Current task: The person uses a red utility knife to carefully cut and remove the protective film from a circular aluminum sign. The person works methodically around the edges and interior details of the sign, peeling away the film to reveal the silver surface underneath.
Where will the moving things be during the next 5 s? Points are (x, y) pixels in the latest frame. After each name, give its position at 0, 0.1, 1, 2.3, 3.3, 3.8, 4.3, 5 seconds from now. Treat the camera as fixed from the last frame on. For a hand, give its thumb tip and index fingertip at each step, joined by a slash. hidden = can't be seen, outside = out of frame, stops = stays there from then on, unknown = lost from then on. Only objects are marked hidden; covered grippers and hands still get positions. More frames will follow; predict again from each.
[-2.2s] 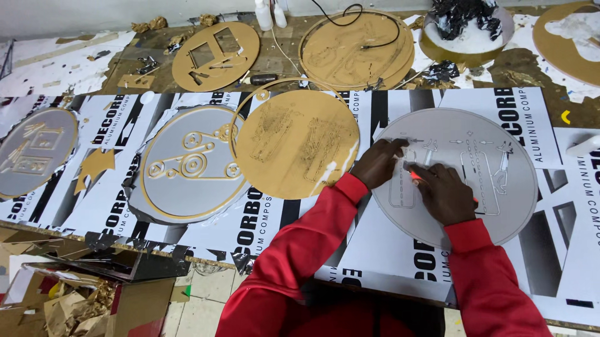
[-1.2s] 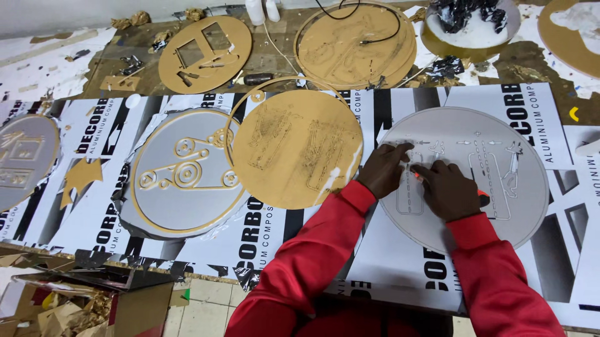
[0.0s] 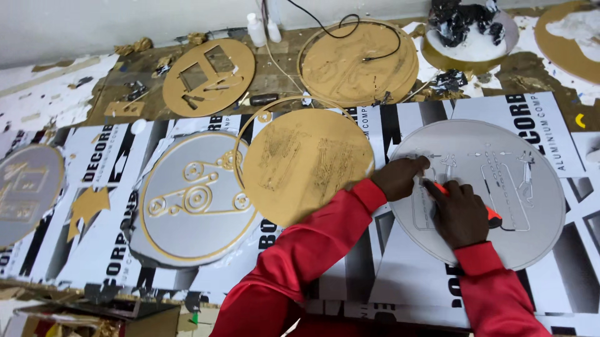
left hand: (410, 181)/(425, 165) (411, 183)/(427, 164) (416, 174)/(431, 157) (405, 183)/(426, 169) (374, 142)/(379, 110) (415, 180)/(431, 160) (418, 184)/(436, 167) (417, 187)/(439, 181)
right hand: (437, 207)/(426, 183) (436, 205)/(425, 181) (438, 213)/(428, 185) (429, 207)/(423, 183) (448, 202)/(438, 188) (444, 200)/(436, 186) (444, 206)/(437, 187) (441, 213)/(431, 191)

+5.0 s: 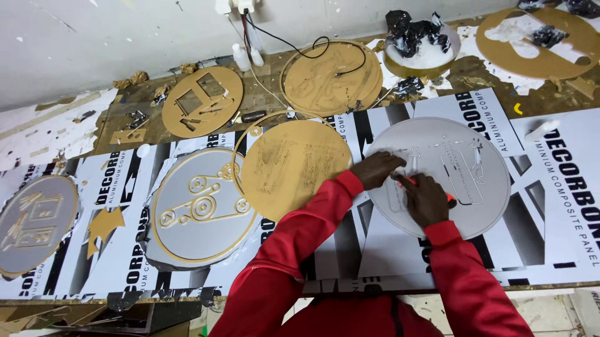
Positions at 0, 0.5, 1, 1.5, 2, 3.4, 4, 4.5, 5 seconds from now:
red utility knife: (428, 190) (424, 186) (425, 180) (423, 183) (426, 186) (426, 186) (423, 178) stops
left hand: (387, 173)/(403, 166) (367, 151)/(378, 133) (382, 167)/(394, 147) (381, 168)/(398, 152) (359, 152)/(370, 142) (377, 165)/(395, 155) (380, 163)/(391, 144) (382, 165)/(396, 149) (375, 160)/(394, 150)
right hand: (409, 192)/(398, 175) (404, 181)/(394, 169) (403, 183)/(396, 169) (401, 182)/(395, 166) (412, 184)/(399, 169) (405, 189)/(395, 174) (400, 174)/(394, 162) (401, 174)/(394, 162) (400, 178)/(389, 161)

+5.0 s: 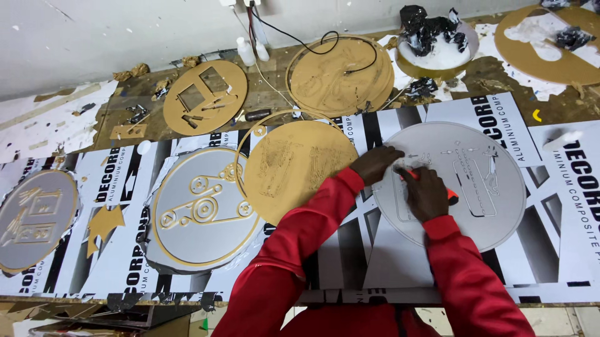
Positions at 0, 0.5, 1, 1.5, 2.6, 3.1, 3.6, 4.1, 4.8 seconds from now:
red utility knife: (431, 185) (432, 180) (434, 179) (430, 177) (434, 172) (435, 171) (422, 181) (445, 186) (442, 177)
left hand: (384, 165)/(404, 156) (385, 158)/(396, 143) (390, 164)/(404, 145) (387, 163)/(406, 147) (390, 157)/(405, 136) (388, 160)/(404, 137) (384, 163)/(400, 152) (374, 148)/(383, 127) (397, 163)/(407, 143)
right hand: (409, 186)/(399, 167) (410, 176)/(403, 164) (408, 175)/(402, 163) (409, 178)/(400, 156) (411, 171)/(406, 156) (412, 169)/(406, 155) (404, 185)/(393, 167) (423, 182)/(417, 166) (416, 177)/(408, 163)

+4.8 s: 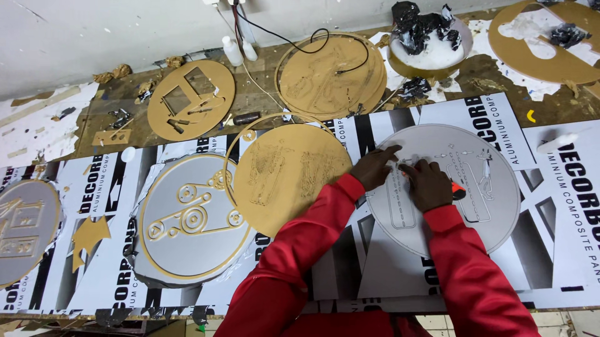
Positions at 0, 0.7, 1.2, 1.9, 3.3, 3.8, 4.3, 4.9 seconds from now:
red utility knife: (437, 182) (430, 183) (415, 186) (434, 182) (433, 189) (439, 188) (438, 188) (430, 188)
left hand: (391, 168)/(400, 147) (390, 166)/(402, 153) (381, 182)/(387, 162) (389, 166)/(400, 148) (363, 155)/(370, 144) (389, 172)/(400, 156) (388, 176)/(404, 160) (389, 170)/(405, 158)
right hand: (410, 182)/(402, 167) (407, 186)/(401, 165) (400, 193)/(391, 176) (410, 180)/(403, 165) (411, 186)/(406, 169) (412, 184)/(405, 171) (413, 185)/(406, 173) (412, 187)/(401, 167)

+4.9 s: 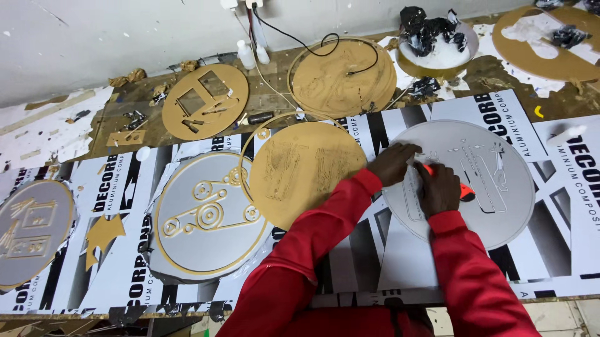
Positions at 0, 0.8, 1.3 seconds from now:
left hand: (404, 164)/(420, 151) (382, 148)/(379, 126) (403, 164)/(414, 153)

